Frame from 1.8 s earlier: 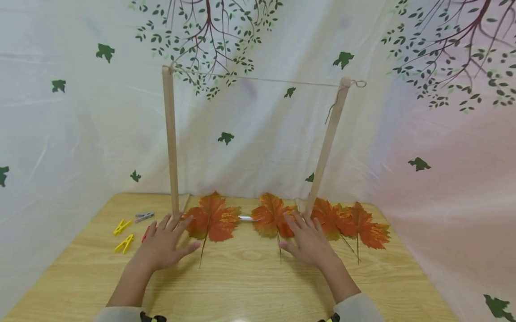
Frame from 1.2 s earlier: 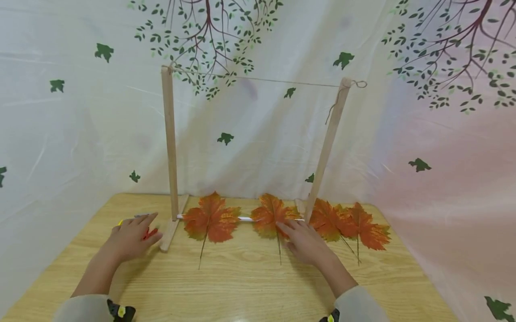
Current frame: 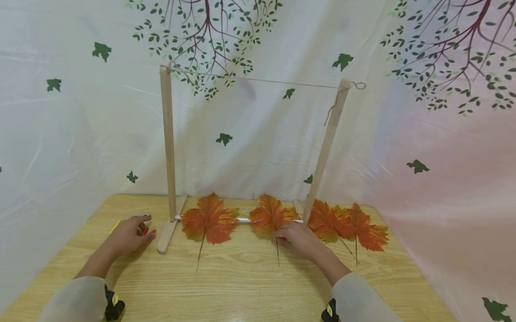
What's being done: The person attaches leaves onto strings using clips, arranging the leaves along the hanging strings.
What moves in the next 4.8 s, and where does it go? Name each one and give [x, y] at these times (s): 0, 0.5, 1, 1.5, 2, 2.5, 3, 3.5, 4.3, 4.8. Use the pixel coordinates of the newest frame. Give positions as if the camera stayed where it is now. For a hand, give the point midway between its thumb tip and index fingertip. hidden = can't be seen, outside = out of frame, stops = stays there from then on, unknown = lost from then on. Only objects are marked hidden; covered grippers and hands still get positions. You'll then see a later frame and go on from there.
orange maple leaf: [270, 216] [271, 217] [270, 213] [263, 210] [270, 202] [275, 198] [282, 195] [285, 188] [288, 172] [287, 163]
red clothespin: [147, 232] [147, 230] [147, 226] [149, 220] [150, 214] [152, 197] [164, 179] [189, 156] [244, 105] [270, 81]
left hand: [155, 226] [157, 230] [156, 226] [156, 222] [155, 213] [156, 196] [168, 179] [193, 157] [247, 109] [275, 83]
right hand: [276, 240] [276, 241] [277, 234] [274, 214] [282, 194] [292, 175] [296, 166] [297, 156] [299, 139] [298, 127]

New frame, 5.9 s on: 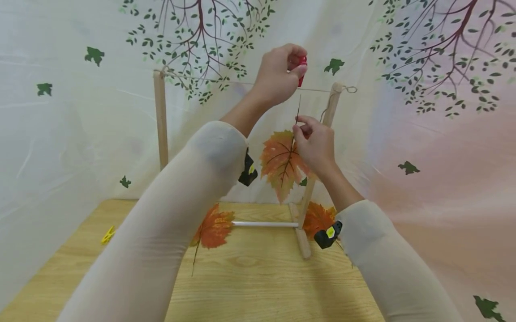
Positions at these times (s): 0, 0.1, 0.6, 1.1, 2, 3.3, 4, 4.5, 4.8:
orange maple leaf: [284, 160] [284, 160] [286, 159] [287, 159] [290, 158] [291, 160] [294, 154] stops
red clothespin: [302, 71] [303, 72] [309, 77] [309, 81] [306, 88] [307, 92] stops
left hand: [308, 62] [309, 64] [312, 68] [313, 72] [310, 78] [312, 82] [292, 81] [259, 106] [236, 138]
right hand: [295, 122] [296, 121] [298, 121] [299, 121] [302, 120] [302, 122] [304, 122] [287, 138] [272, 157]

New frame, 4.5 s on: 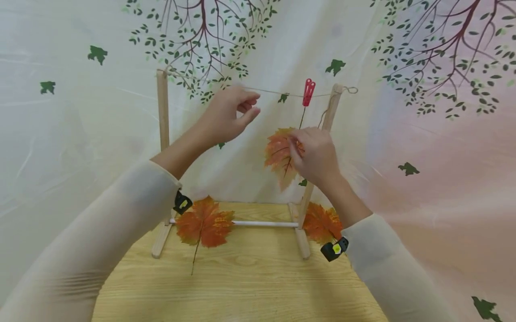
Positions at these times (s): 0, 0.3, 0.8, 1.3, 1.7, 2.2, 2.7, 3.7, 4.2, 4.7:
left hand: [261, 106] [237, 138] [197, 172] [162, 199] [141, 215] [128, 238] [123, 248] stops
right hand: [288, 138] [274, 156] [251, 181] [234, 207] [226, 223] [216, 237] [208, 244] [199, 248] stops

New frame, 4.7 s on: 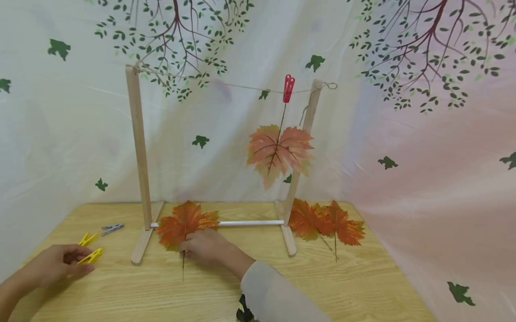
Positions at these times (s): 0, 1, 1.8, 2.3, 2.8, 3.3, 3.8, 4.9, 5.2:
orange maple leaf: [185, 224] [176, 226] [192, 205] [197, 203] [204, 198] [211, 196] [215, 182] [232, 161] [234, 160]
yellow clothespin: [91, 257] [92, 246] [105, 225] [126, 221] [151, 215] [159, 198] [162, 184] [172, 119] [185, 96]
left hand: [96, 258] [94, 247] [103, 226] [125, 218] [150, 212] [161, 197] [164, 182] [176, 112] [188, 91]
right hand: [184, 254] [183, 228] [200, 195] [204, 193] [209, 186] [215, 171] [219, 154] [238, 122] [240, 121]

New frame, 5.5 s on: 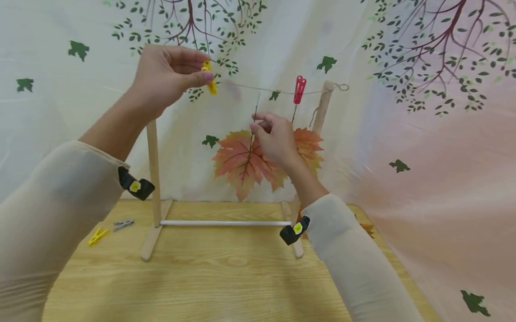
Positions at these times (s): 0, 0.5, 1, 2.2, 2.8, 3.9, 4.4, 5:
orange maple leaf: [244, 160] [245, 160] [245, 160] [253, 158] stops
yellow clothespin: [209, 78] [240, 67] [256, 69] [262, 85] [263, 87] stops
left hand: [212, 70] [245, 57] [262, 60] [269, 74] [269, 77] [257, 91] [223, 120] [168, 154]
right hand: [250, 122] [250, 122] [250, 122] [256, 119] [258, 121] [264, 128] [283, 142] [315, 171]

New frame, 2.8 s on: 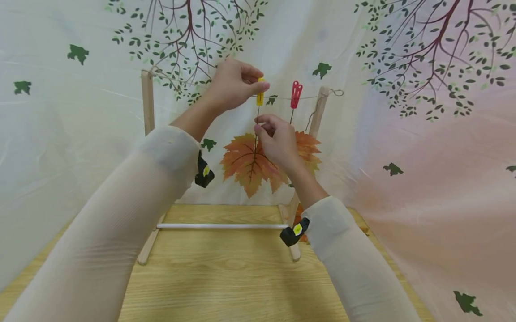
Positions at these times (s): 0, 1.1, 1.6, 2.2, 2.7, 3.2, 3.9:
left hand: [266, 81] [255, 96] [221, 123] [166, 156] [127, 188] [113, 210] [112, 221]
right hand: [255, 125] [261, 131] [279, 145] [311, 174] [332, 207] [336, 234] [326, 246]

